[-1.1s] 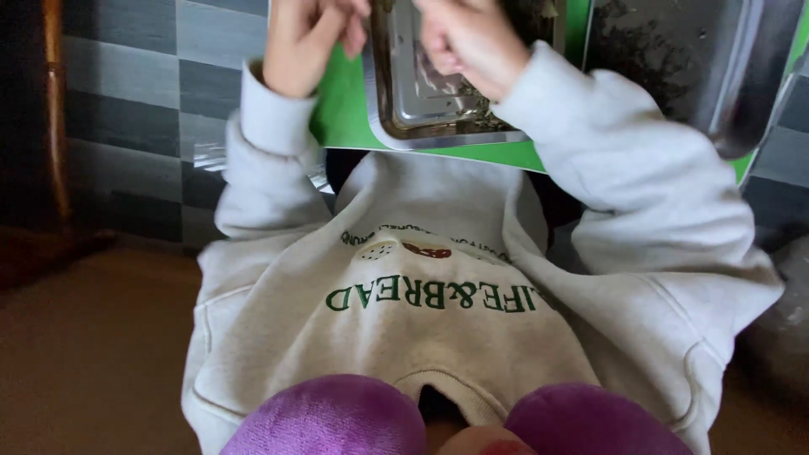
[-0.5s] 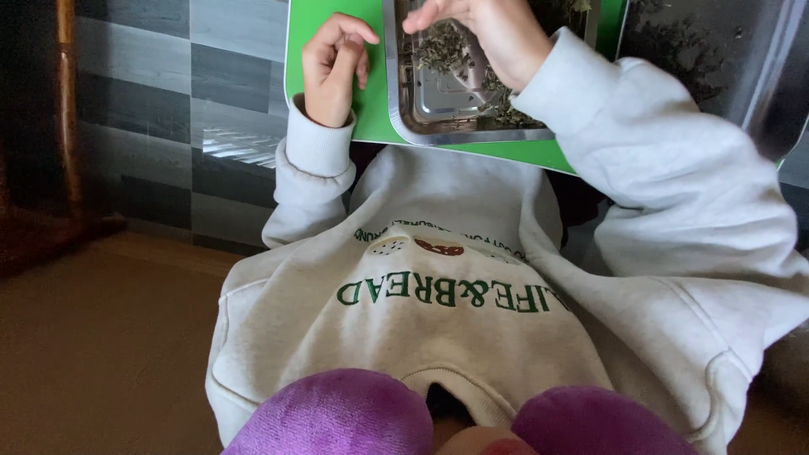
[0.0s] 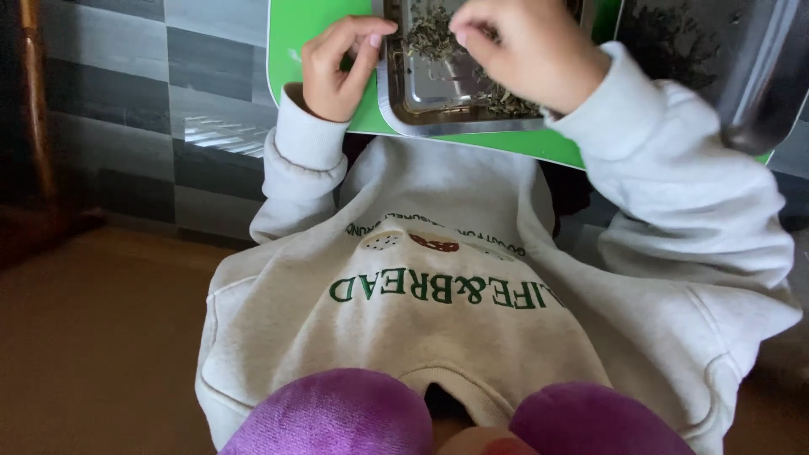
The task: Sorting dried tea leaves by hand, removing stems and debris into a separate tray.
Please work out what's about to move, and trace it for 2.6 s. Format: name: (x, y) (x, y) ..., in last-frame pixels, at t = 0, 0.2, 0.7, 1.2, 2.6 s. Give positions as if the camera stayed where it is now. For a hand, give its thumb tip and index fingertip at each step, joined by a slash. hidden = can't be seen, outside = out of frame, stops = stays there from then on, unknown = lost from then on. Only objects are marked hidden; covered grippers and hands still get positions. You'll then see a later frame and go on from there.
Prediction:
left hand: (375, 34)/(389, 27) (375, 36)/(389, 28) (382, 41)/(397, 36) (454, 36)/(454, 40) (395, 57)/(383, 60)
right hand: (462, 34)/(456, 37) (466, 36)/(464, 44) (471, 39)/(474, 46) (605, 43)/(605, 48) (489, 54)/(495, 62)

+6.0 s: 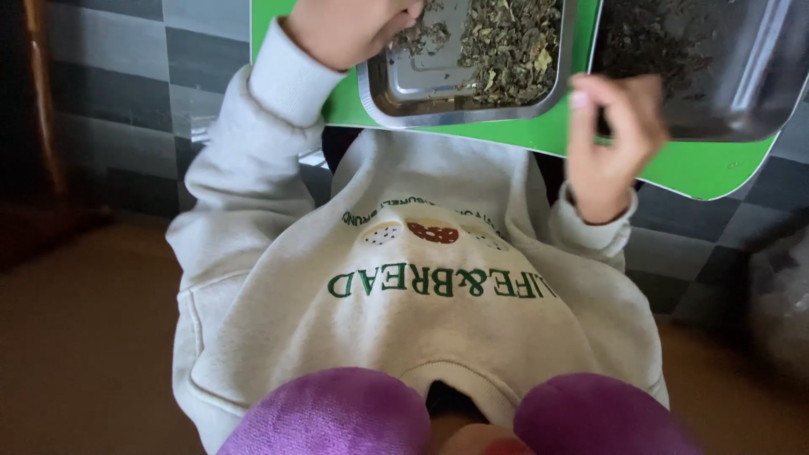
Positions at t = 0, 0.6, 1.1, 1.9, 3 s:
right hand: (585, 87)/(578, 84) (466, 180)/(460, 168) (518, 137)/(528, 128) (604, 122)/(602, 111) (461, 175)/(461, 175)

